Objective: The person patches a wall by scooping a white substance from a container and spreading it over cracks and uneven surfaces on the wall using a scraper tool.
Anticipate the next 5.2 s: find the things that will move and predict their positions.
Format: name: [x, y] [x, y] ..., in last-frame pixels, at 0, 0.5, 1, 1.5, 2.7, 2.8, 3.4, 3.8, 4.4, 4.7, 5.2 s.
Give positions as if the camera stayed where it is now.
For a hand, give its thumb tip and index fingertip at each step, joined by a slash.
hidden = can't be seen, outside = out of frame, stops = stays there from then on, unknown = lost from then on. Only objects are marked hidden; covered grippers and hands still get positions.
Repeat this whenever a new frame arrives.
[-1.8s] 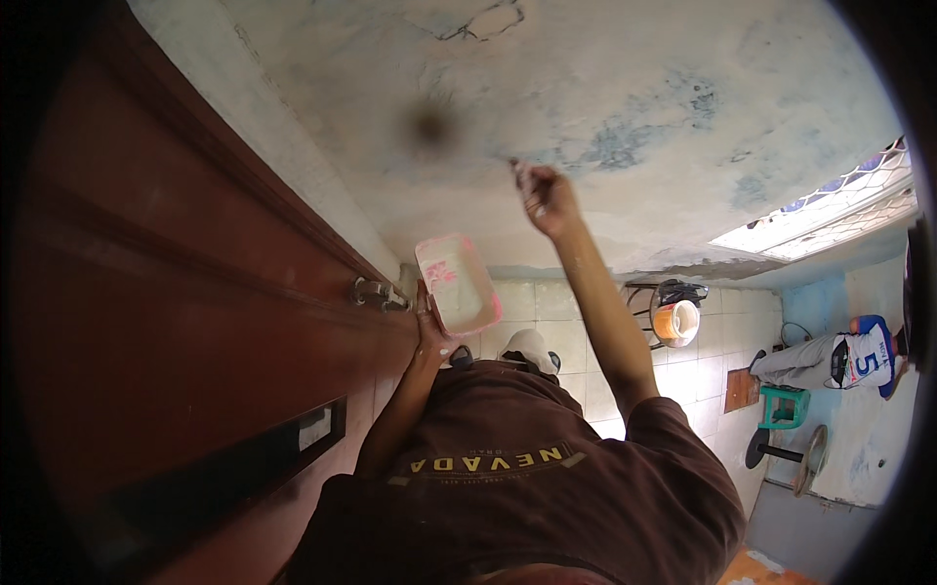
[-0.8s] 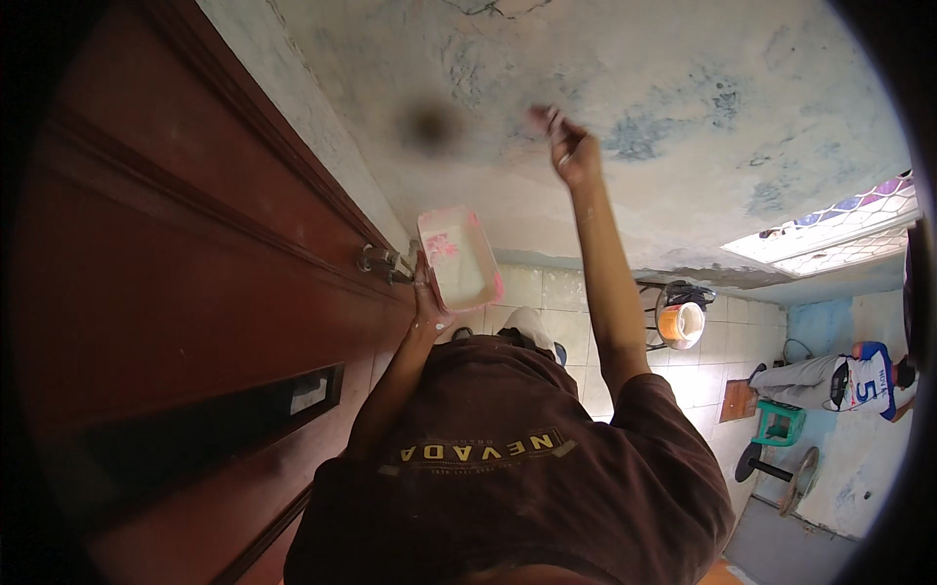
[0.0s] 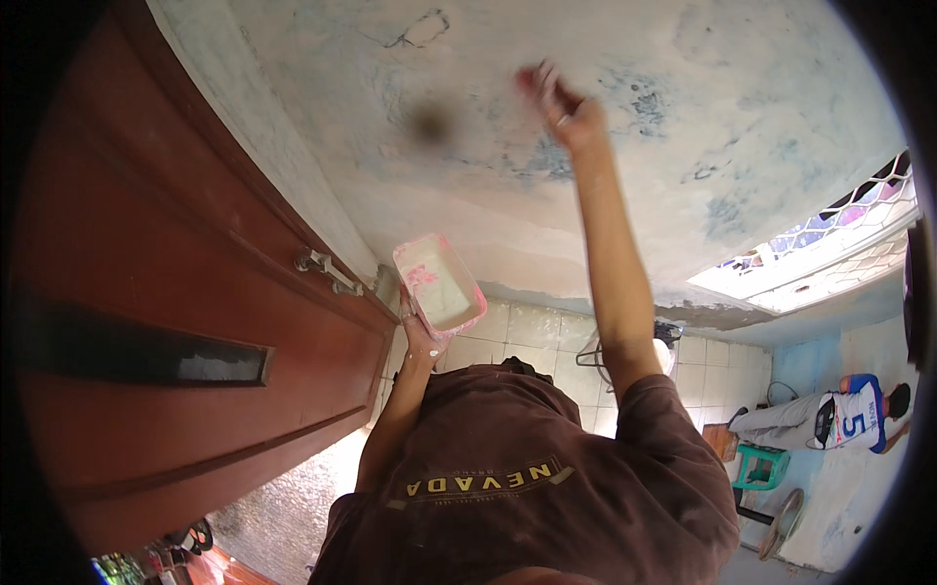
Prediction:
pink plastic tub of white filler: [439, 285] [488, 324] [552, 350] [557, 356] [540, 350] [530, 351] [438, 351] [407, 303] [400, 285] [404, 285] [411, 274]
flat red plastic scraper: [539, 86] [558, 292] [573, 355] [574, 358] [593, 346] [591, 345] [470, 228] [491, 82] [523, 76] [470, 134] [510, 119]
left hand: [403, 284]/[430, 267] [449, 324]/[479, 304] [517, 345]/[552, 335] [525, 349]/[554, 336] [510, 348]/[541, 335] [501, 351]/[527, 336] [406, 363]/[428, 338] [372, 310]/[398, 292] [364, 277]/[395, 266] [371, 278]/[401, 268] [378, 265]/[404, 256]
right hand: [558, 79]/[527, 72] [576, 293]/[572, 285] [580, 363]/[585, 348] [579, 357]/[586, 339] [606, 339]/[599, 333] [610, 336]/[599, 333] [484, 224]/[465, 220] [511, 81]/[498, 64] [552, 85]/[543, 63] [486, 135]/[470, 118] [522, 127]/[504, 105]

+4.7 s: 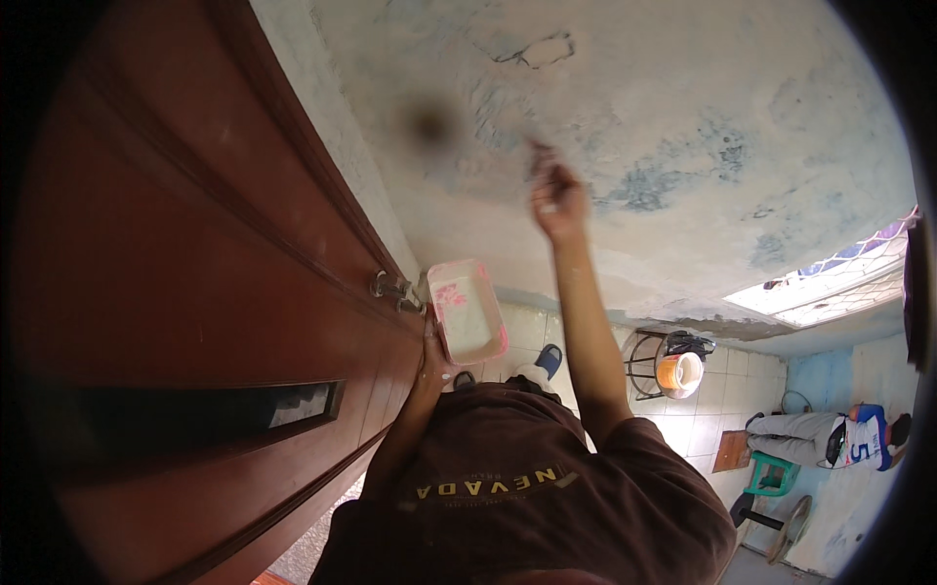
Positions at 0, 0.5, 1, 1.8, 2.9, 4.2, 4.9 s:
pink plastic tub of white filler: [467, 312] [473, 299] [474, 292] [477, 299] [484, 317] [465, 328] [490, 325]
flat red plastic scraper: [545, 161] [588, 150] [659, 100] [589, 218] [680, 83] [610, 115] [608, 37]
left hand: [432, 305]/[462, 293] [438, 291]/[465, 280] [438, 288]/[464, 278] [440, 288]/[471, 281] [453, 308]/[485, 303] [434, 326]/[455, 314] [460, 315]/[489, 312]
right hand: [561, 163]/[544, 144] [600, 160]/[581, 134] [672, 131]/[653, 97] [597, 210]/[582, 202] [711, 107]/[684, 85] [638, 130]/[619, 111] [625, 37]/[593, 31]

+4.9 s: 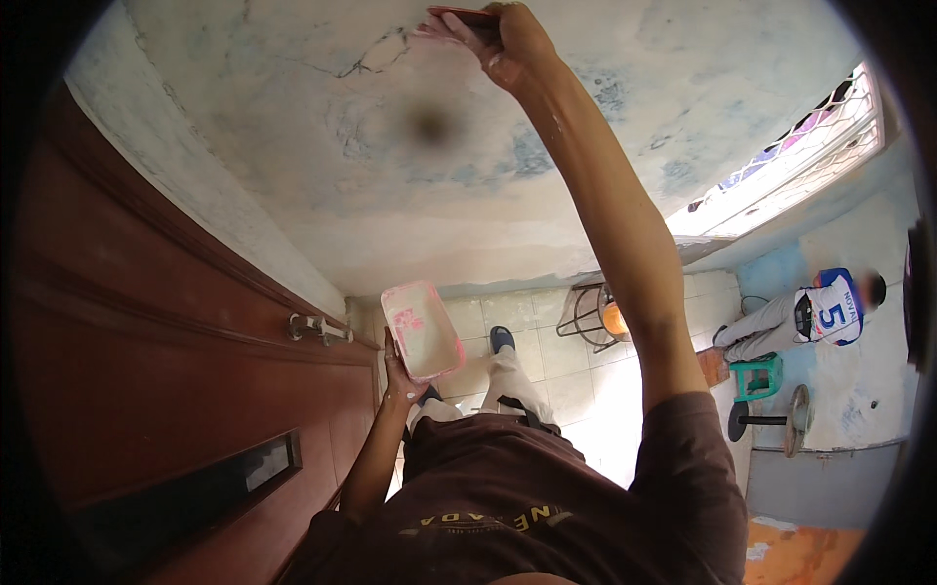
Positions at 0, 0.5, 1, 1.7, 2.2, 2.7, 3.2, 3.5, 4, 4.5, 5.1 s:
pink plastic tub of white filler: [423, 331] [423, 359] [433, 355] [468, 361] [466, 345] [431, 344] [411, 343] [403, 337] [396, 338] [380, 365] [365, 369]
flat red plastic scraper: [466, 18] [517, 190] [478, 210] [479, 201] [446, 77] [468, 128] [535, 204] [516, 129] [531, 203] [286, 165] [286, 156]
left hand: [392, 330]/[419, 319] [395, 367]/[416, 351] [409, 367]/[425, 345] [443, 378]/[454, 352] [444, 359]/[457, 334] [410, 350]/[425, 330] [386, 348]/[405, 329] [379, 338]/[403, 323] [361, 340]/[388, 328] [353, 364]/[375, 348] [345, 353]/[370, 339]
right hand: [483, 13]/[450, 16] [524, 177]/[514, 180] [487, 191]/[475, 202] [485, 188]/[477, 188] [451, 80]/[429, 83] [490, 109]/[469, 112] [539, 195]/[526, 200] [509, 125]/[520, 123] [521, 201]/[524, 196] [294, 193]/[297, 169] [295, 168]/[306, 151]

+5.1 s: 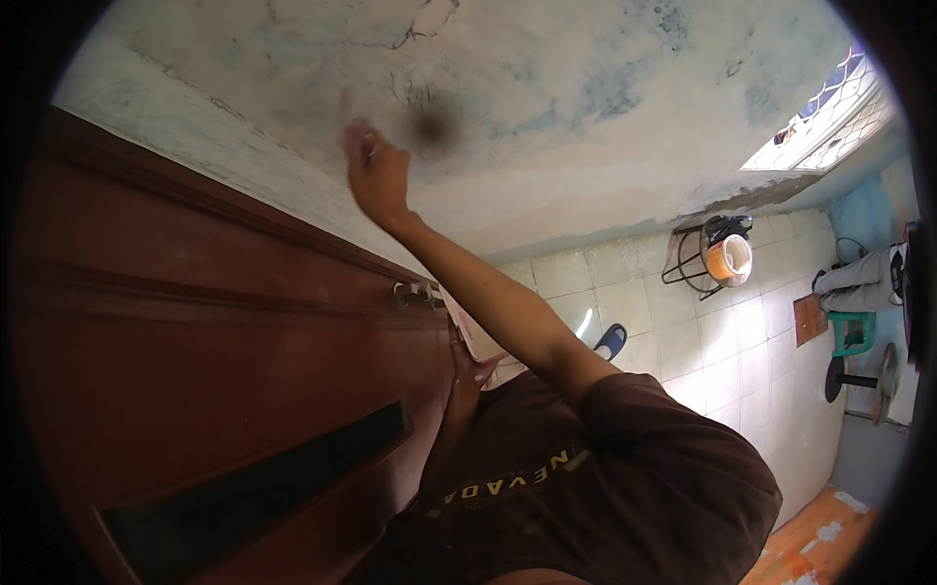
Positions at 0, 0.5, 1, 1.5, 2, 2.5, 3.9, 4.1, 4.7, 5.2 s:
pink plastic tub of white filler: [473, 331] [495, 300] [490, 303] [491, 289] [482, 302] [487, 296] [652, 256] [663, 271] [651, 280] [666, 289]
flat red plastic scraper: [359, 136] [550, 139] [582, 125] [457, 108] [391, 90] [439, 101] [679, 257] [701, 250] [680, 282] [693, 272]
left hand: [452, 317]/[476, 301] [456, 310]/[480, 294] [457, 306]/[481, 290] [458, 294]/[484, 280] [452, 302]/[476, 286] [460, 306]/[479, 288] [614, 248]/[642, 231] [631, 265]/[654, 241] [625, 283]/[648, 260] [641, 286]/[654, 261]
right hand: [371, 145]/[378, 127] [533, 139]/[534, 140] [582, 114]/[573, 115] [457, 119]/[465, 86] [399, 110]/[400, 79] [437, 121]/[430, 96] [684, 244]/[688, 248] [702, 248]/[702, 246] [684, 282]/[683, 275] [697, 272]/[694, 271]

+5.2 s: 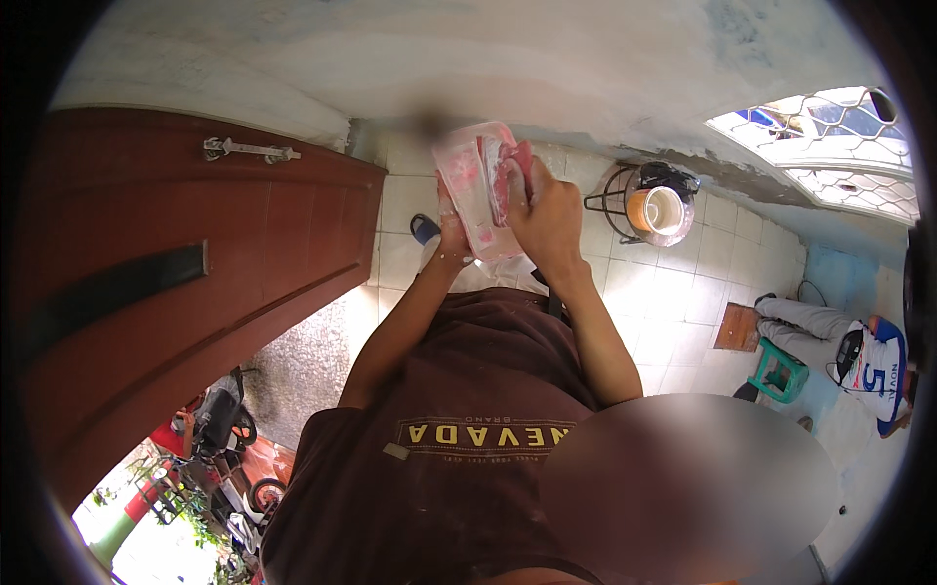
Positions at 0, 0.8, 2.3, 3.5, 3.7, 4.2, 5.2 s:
pink plastic tub of white filler: [483, 190] [484, 167] [496, 161] [496, 167] [499, 175] [504, 162] [504, 172]
flat red plastic scraper: [505, 177] [499, 155] [543, 160] [509, 157] [538, 150] [497, 173] [563, 156]
left hand: [440, 175]/[482, 153] [442, 149]/[485, 128] [439, 148]/[504, 132] [446, 151]/[505, 138] stops
right hand: [506, 179]/[512, 177] [501, 156]/[509, 158] [539, 150]/[551, 146] [511, 166]/[521, 147] [536, 142]/[550, 145] [502, 171]/[520, 169] [561, 148]/[576, 153]

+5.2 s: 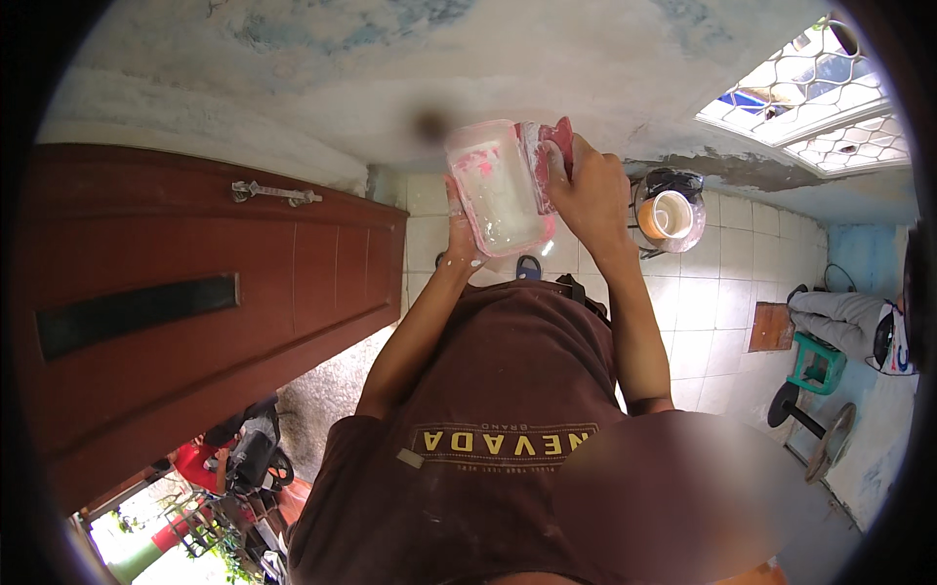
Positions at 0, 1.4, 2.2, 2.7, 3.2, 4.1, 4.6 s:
pink plastic tub of white filler: [501, 190] [484, 196] [374, 198] [336, 179] [343, 178] [338, 185] [335, 189]
flat red plastic scraper: [546, 164] [556, 173] [409, 88] [302, 2] outside [283, 46] [270, 36]
left hand: [445, 177]/[497, 161] [438, 191]/[483, 175] [341, 202]/[369, 178] [300, 173]/[337, 155] [313, 167]/[346, 154] unknown
right hand: [541, 156]/[558, 159] [560, 179]/[531, 174] [431, 70]/[432, 57] [310, 15]/outside outside [308, 48]/[284, 30] [284, 53]/[263, 30]

